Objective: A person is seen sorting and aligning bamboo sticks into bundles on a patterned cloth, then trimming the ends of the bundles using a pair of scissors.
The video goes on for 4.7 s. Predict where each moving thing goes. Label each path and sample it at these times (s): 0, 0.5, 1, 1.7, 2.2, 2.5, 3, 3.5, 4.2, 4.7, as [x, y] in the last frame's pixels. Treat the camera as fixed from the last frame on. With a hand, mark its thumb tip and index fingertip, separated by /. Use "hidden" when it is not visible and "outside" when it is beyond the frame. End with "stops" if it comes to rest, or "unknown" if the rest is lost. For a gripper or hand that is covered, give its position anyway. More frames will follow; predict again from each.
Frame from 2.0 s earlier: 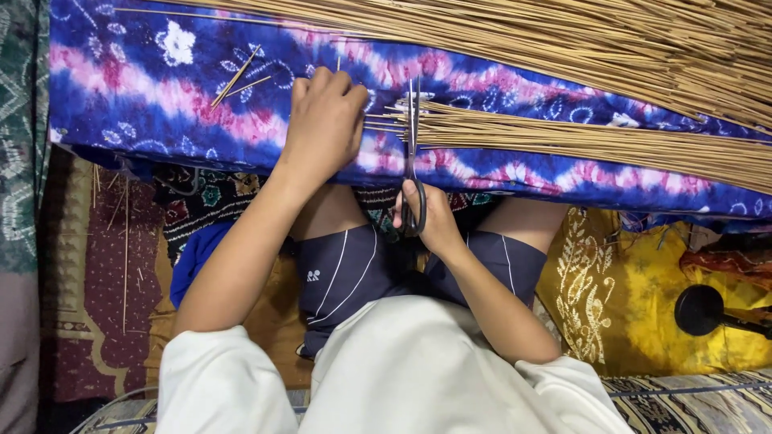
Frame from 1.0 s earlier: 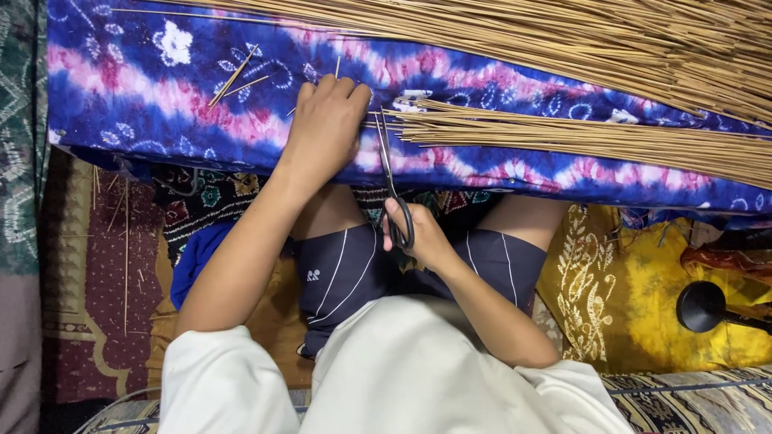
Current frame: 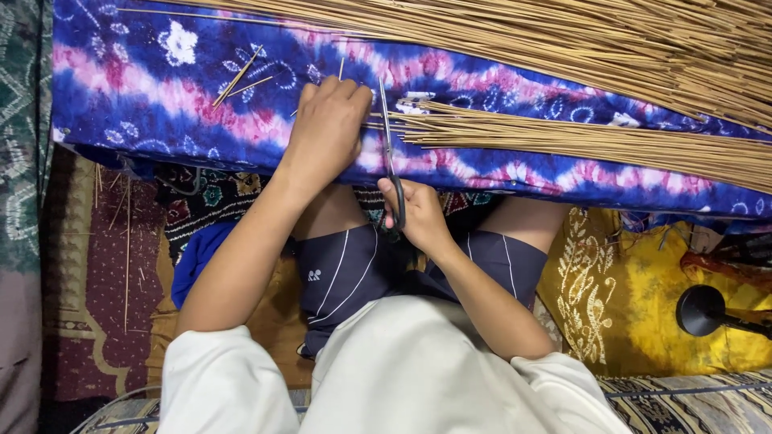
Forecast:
black-handled scissors: [390, 163] [404, 160] [399, 173] [396, 194] [387, 176] [384, 166] [387, 165] [397, 159] [396, 181] [391, 193]
left hand: [347, 120]/[359, 111] [358, 119]/[358, 117] [351, 123]/[356, 116] [354, 121]/[357, 124] [355, 119]/[356, 123] [352, 120]/[355, 124] [359, 121]/[356, 131] [321, 99]/[343, 74] [347, 123]/[355, 112] [347, 125]/[357, 110]
right hand: [382, 183]/[391, 214] [399, 185]/[400, 216] [395, 198]/[396, 230] [395, 214]/[390, 245] [386, 199]/[383, 232] [380, 187]/[382, 225] [379, 186]/[380, 222] [390, 187]/[395, 220] [394, 204]/[392, 235] [393, 214]/[388, 242]

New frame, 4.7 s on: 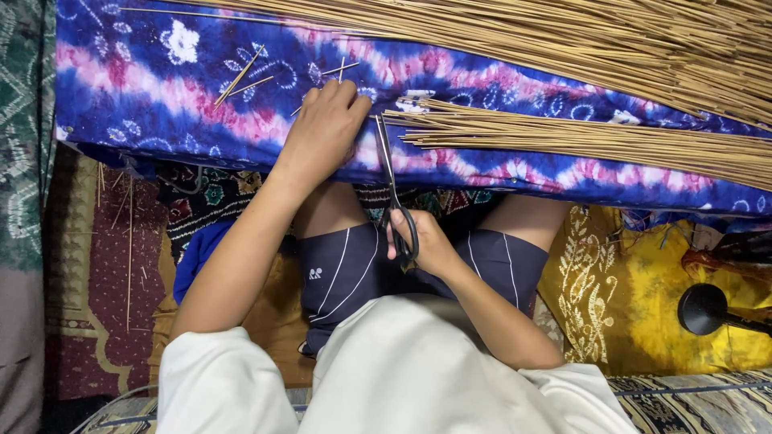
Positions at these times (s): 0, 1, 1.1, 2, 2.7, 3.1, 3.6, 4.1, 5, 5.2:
black-handled scissors: [392, 190] [383, 164] [383, 164] [404, 158] [410, 158] [441, 122] outside outside stops
bundle of bamboo sticks: [615, 140] [615, 140] [615, 140] [615, 140] [615, 140] [615, 140] [615, 140] [650, 147] [633, 171] [629, 177]
left hand: [347, 123]/[358, 108] [353, 126]/[360, 115] [353, 127]/[360, 116] [322, 86]/[312, 61] [294, 94]/[295, 61] [363, 96]/[362, 73] [426, 17]/outside [497, 157]/[511, 119] [497, 154]/[498, 151] [496, 161]/[496, 160]
right hand: [394, 212]/[389, 240] [379, 186]/[383, 221] [379, 187]/[385, 222] [395, 184]/[400, 212] [400, 188]/[404, 211] [431, 159]/[434, 172] outside/[508, 5] [578, 157]/[578, 113] [577, 185]/[581, 170] [573, 189]/[578, 176]

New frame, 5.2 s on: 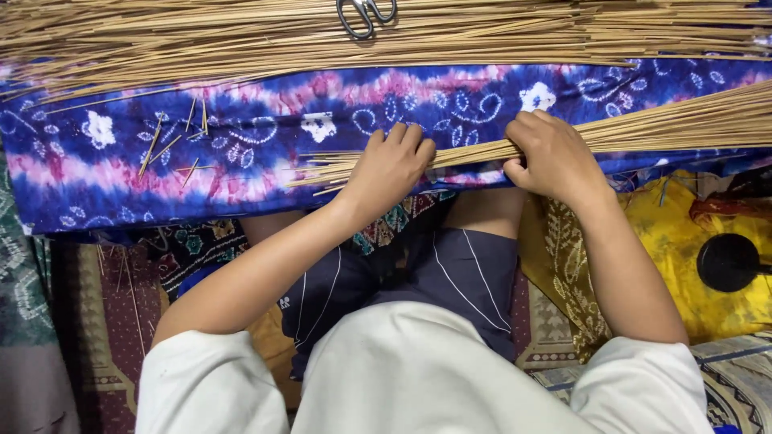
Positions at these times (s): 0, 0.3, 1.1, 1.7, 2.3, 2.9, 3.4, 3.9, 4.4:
bundle of bamboo sticks: [549, 141] [527, 152] [327, 175] [234, 177] [254, 173] [233, 167] [277, 138] [326, 147] [318, 135]
left hand: [408, 158]/[408, 156] [378, 174]/[379, 174] [320, 182]/[315, 173] [342, 168]/[341, 170] [383, 156]/[386, 160] [391, 159]/[394, 162] [308, 128]/[309, 134] [333, 157]/[328, 143] [347, 145]/[338, 121]
right hand: [510, 164]/[510, 148] [506, 169]/[509, 153] [499, 164]/[510, 154] [567, 156]/[564, 106] [659, 104]/[591, 58] [493, 188]/[489, 146] [548, 150]/[552, 133] [511, 145]/[514, 117] [502, 144]/[506, 107]

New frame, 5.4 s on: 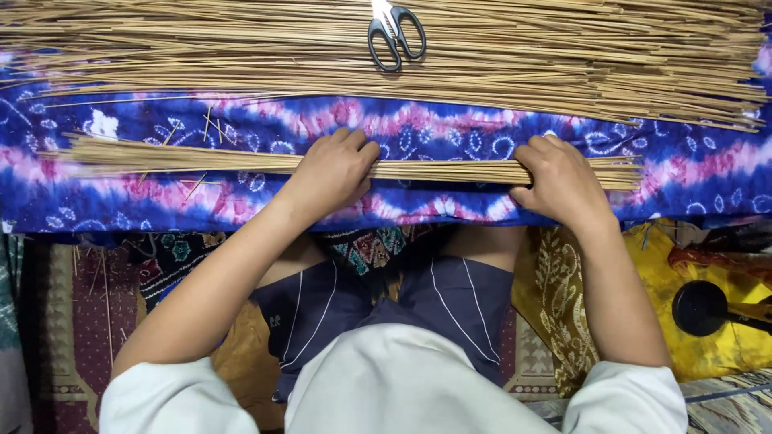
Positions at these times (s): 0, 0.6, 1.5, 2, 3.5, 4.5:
bundle of bamboo sticks: [350, 166] [338, 170] [503, 65] [473, 115] hidden [317, 84]
left hand: [363, 177]/[371, 151] [358, 161]/[361, 161] [486, 20]/outside [537, 17]/[598, 7] [571, 61]/[561, 98] [297, 55]/[347, 65]
right hand: [520, 190]/[523, 164] [511, 205]/[515, 182] [424, 104]/[450, 136] [411, 116]/[437, 148] [405, 123]/[429, 152] [473, 144]/[499, 152]

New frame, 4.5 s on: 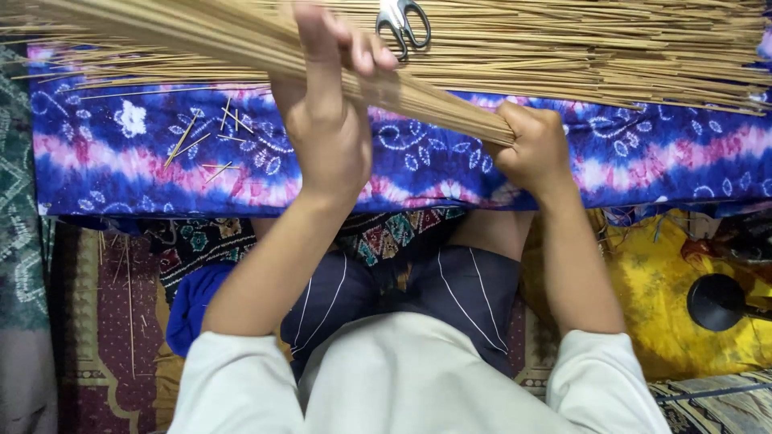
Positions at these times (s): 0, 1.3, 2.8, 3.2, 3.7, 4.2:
bundle of bamboo sticks: [326, 66] [376, 140] [364, 140] stops
left hand: [308, 27]/[355, 41] [417, 148]/[400, 136] [398, 93]/[400, 88] [400, 75]/[400, 68] [397, 75]/[405, 65] [413, 157]/[393, 134]
right hand: [477, 132]/[503, 140] [465, 152]/[477, 138] [497, 95]/[498, 87] [484, 81]/[485, 80] [495, 88]/[495, 98] [530, 93]/[507, 99]

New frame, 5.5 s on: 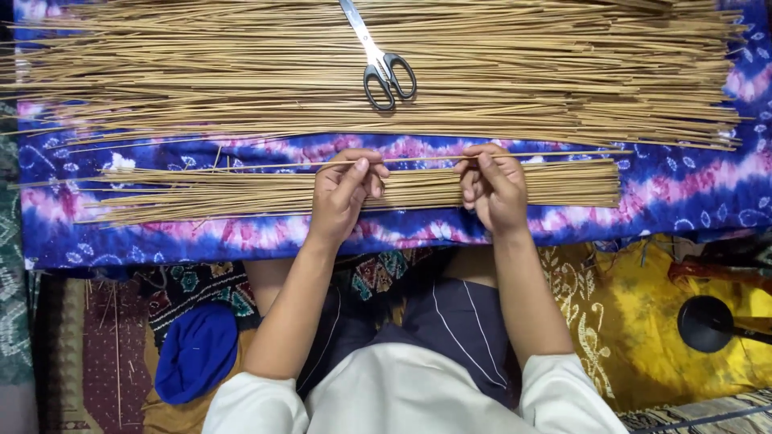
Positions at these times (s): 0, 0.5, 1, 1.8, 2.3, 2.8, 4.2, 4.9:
single long bamboo stick: [338, 163] [333, 131] [341, 132] [338, 135] [342, 131] [344, 136] [339, 138] [337, 142]
left hand: [362, 157]/[376, 150] [359, 121]/[375, 117] [362, 125]/[378, 119] [361, 126]/[374, 125] [361, 128]/[375, 125] [363, 129]/[376, 125] [365, 135]/[377, 129] [369, 138]/[382, 132]
right hand: [487, 151]/[468, 149] [480, 108]/[459, 113] [481, 112]/[461, 116] [486, 118]/[464, 122] [485, 119]/[466, 119] [492, 119]/[472, 117] [486, 128]/[480, 125] [478, 127]/[465, 125]

